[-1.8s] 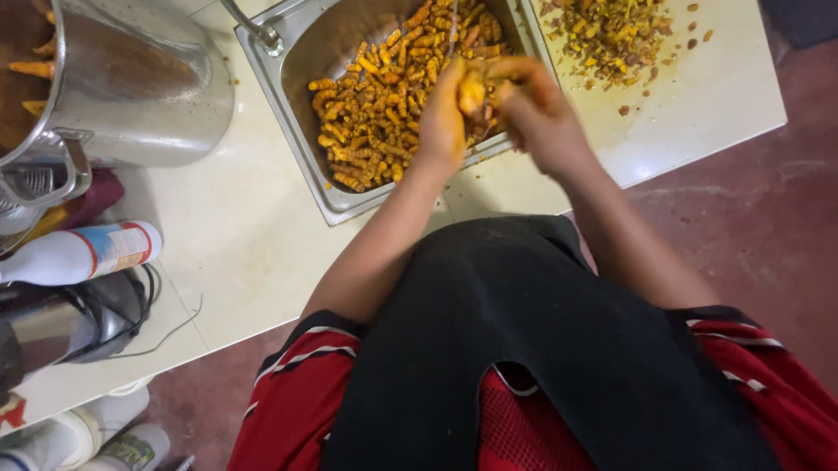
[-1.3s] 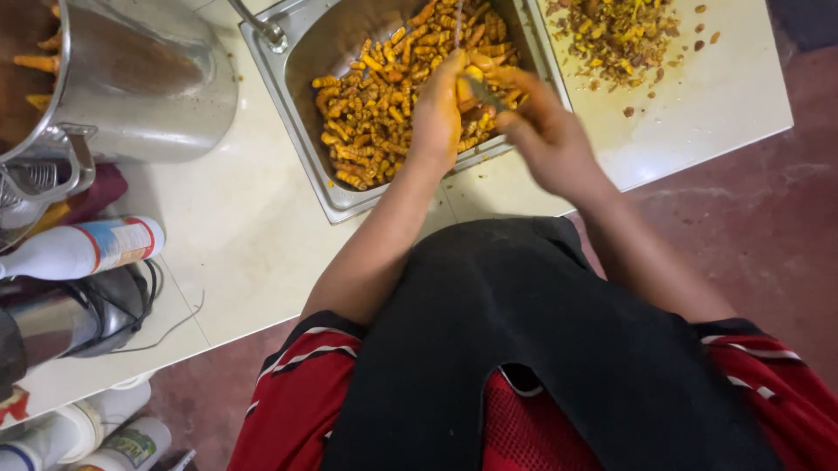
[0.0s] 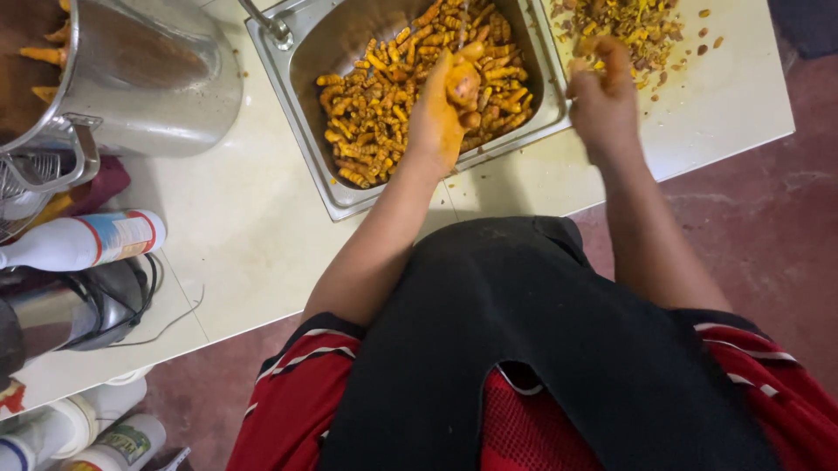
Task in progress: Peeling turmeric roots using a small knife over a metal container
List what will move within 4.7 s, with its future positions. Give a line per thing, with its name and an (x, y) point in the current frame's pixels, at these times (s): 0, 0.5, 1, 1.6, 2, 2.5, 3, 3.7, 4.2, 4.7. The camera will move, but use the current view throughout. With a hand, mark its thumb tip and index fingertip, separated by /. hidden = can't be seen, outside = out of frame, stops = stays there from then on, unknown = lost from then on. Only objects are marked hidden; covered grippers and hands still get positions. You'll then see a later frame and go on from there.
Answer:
small knife: (580, 105) (485, 114) (484, 111) (574, 93) (485, 119) (490, 85) (582, 84) (480, 25) (482, 15) (490, 16)
knobby orange turmeric root: (463, 84) (468, 87) (464, 91) (467, 93) (466, 88) (479, 90) (450, 13) (468, 16) stops
left hand: (444, 55)/(473, 56) (454, 61)/(466, 73) (449, 85)/(460, 93) (450, 51)/(479, 75) (454, 55)/(474, 75) (463, 66)/(489, 87) outside outside outside/(465, 3) outside
right hand: (578, 71)/(580, 46) (486, 125)/(482, 85) (487, 123)/(480, 90) (569, 79)/(585, 32) (484, 131)/(481, 85) (494, 95)/(496, 80) (586, 73)/(592, 24) (485, 34)/outside (485, 23)/outside (495, 30)/outside

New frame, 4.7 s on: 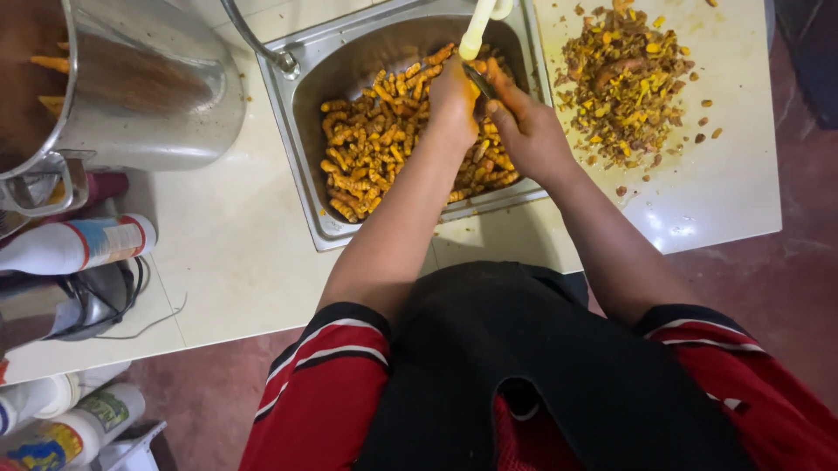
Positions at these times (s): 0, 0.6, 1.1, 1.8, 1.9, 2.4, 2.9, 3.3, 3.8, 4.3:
small knife: (488, 92) (582, 109) (484, 111) (472, 107) (479, 98) (557, 119) (477, 108) (489, 86) (558, 144) (528, 145)
left hand: (463, 60)/(479, 65) (470, 45)/(483, 55) (477, 43)/(487, 49) (464, 60)/(479, 76) (471, 69)/(478, 89) (467, 44)/(461, 81) (466, 61)/(475, 72) (476, 67)/(491, 52) (490, 67)/(487, 72) (491, 60)/(483, 66)
right hand: (491, 107)/(489, 69) (575, 105)/(600, 55) (486, 125)/(493, 70) (474, 119)/(475, 99) (480, 109)/(484, 103) (554, 109)/(570, 64) (481, 120)/(479, 94) (491, 91)/(496, 84) (557, 121)/(575, 94) (524, 148)/(529, 128)

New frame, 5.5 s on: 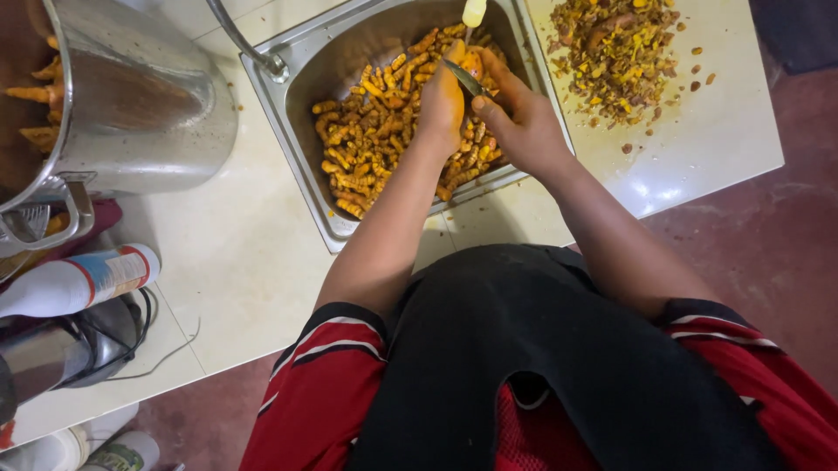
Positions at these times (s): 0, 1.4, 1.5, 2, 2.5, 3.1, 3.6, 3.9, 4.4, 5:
small knife: (475, 89) (483, 108) (486, 106) (493, 91) (600, 92) (488, 86) (486, 93) (486, 84) (488, 92) (505, 78)
knobby orange turmeric root: (466, 69) (466, 94) (469, 93) (483, 101) (471, 54) (475, 56) (475, 68) (478, 82) (475, 83) (491, 95)
left hand: (457, 47)/(477, 59) (455, 75)/(479, 76) (457, 78)/(482, 87) (475, 85)/(472, 102) (463, 25)/(480, 47) (454, 33)/(489, 34) (454, 50)/(487, 52) (464, 76)/(490, 65) (466, 69)/(492, 64) (488, 80)/(486, 97)
right hand: (480, 100)/(486, 52) (488, 117)/(484, 97) (489, 116)/(485, 99) (498, 101)/(501, 97) (605, 74)/(612, 43) (492, 102)/(489, 54) (485, 105)/(486, 74) (488, 97)/(495, 91) (493, 105)/(493, 87) (507, 87)/(517, 89)

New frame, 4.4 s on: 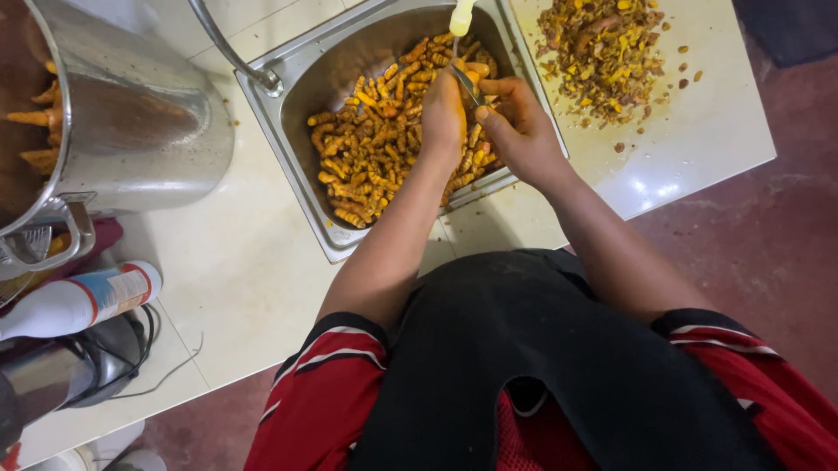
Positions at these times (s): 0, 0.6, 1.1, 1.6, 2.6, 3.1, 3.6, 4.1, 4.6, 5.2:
small knife: (477, 98) (494, 84) (573, 110) (514, 129) (519, 122) (512, 102) (476, 98) (481, 83) (570, 102) (474, 98)
knobby orange turmeric root: (465, 89) (481, 101) (455, 62) (470, 63) (460, 58) (454, 68) (463, 71) (471, 89) (453, 69) (463, 71)
left hand: (455, 76)/(481, 70) (477, 86)/(476, 102) (473, 51)/(452, 41) (454, 33)/(477, 39) (441, 19)/(470, 47) (453, 45)/(473, 43) (458, 41)/(476, 57) (463, 66)/(486, 83) (437, 34)/(461, 50) (441, 40)/(468, 54)
right hand: (482, 110)/(482, 92) (496, 92)/(506, 94) (571, 86)/(583, 57) (514, 126)/(511, 115) (515, 122)/(515, 112) (515, 106)/(514, 80) (479, 110)/(475, 70) (486, 95)/(488, 89) (570, 78)/(585, 42) (477, 110)/(474, 69)

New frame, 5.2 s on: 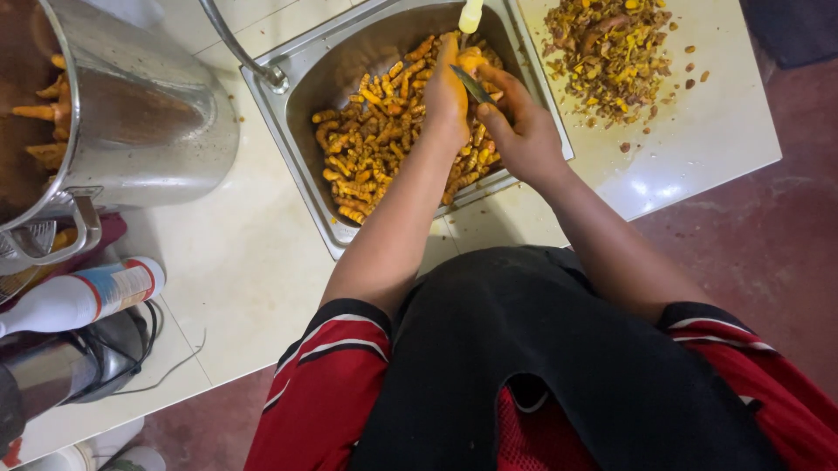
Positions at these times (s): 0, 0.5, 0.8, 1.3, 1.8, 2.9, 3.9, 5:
small knife: (482, 96) (480, 91) (479, 84) (554, 103) (525, 127) (540, 145) stops
knobby orange turmeric root: (470, 69) (474, 75) (475, 75) (467, 65) (473, 54) (429, 82) hidden hidden
left hand: (448, 38)/(475, 52) (457, 55)/(469, 62) (458, 58)/(480, 57) (443, 37)/(475, 46) (457, 20)/(489, 25) (436, 94)/(437, 75) (353, 121)/(354, 105) (380, 144)/(363, 145)
right hand: (485, 108)/(482, 67) (483, 103)/(486, 83) (484, 96)/(488, 81) (557, 90)/(566, 73) (524, 132)/(517, 122) (542, 121)/(532, 122) (540, 124)/(526, 122) (538, 120)/(525, 123)

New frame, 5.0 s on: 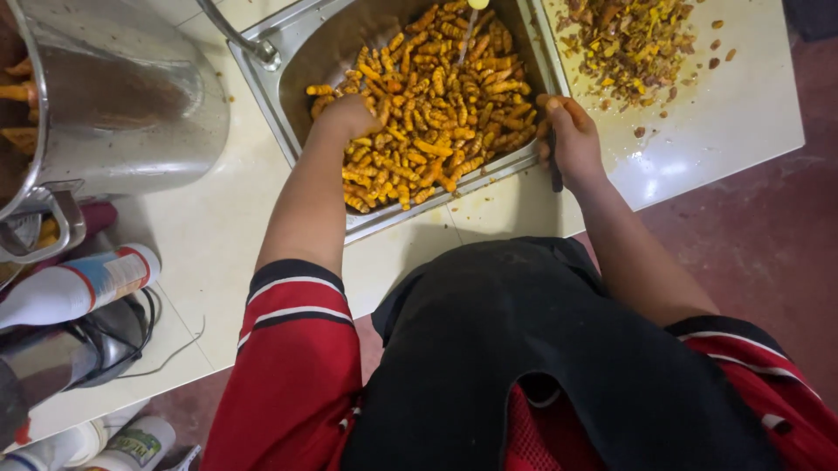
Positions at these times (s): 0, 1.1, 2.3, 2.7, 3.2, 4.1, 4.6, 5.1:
small knife: (550, 131) (542, 111) (476, 91) (477, 82) (485, 95) (477, 95) (492, 88) (636, 76)
knobby brown turmeric root: hidden (467, 40) (458, 67) (461, 79) (448, 74) (458, 78) (476, 86) (482, 43)
left hand: (379, 123)/(361, 123) outside/(477, 9) (444, 52)/(464, 52) (447, 62)/(460, 71) (443, 67)/(453, 61) (441, 62)/(458, 62) (460, 77)/(471, 76) (473, 10)/(497, 19)
right hand: (551, 99)/(536, 102) (542, 99)/(530, 87) (480, 104)/(481, 51) (482, 95)/(480, 58) (489, 89)/(471, 69) (481, 100)/(476, 58) (495, 90)/(490, 82) (645, 47)/(658, 27)

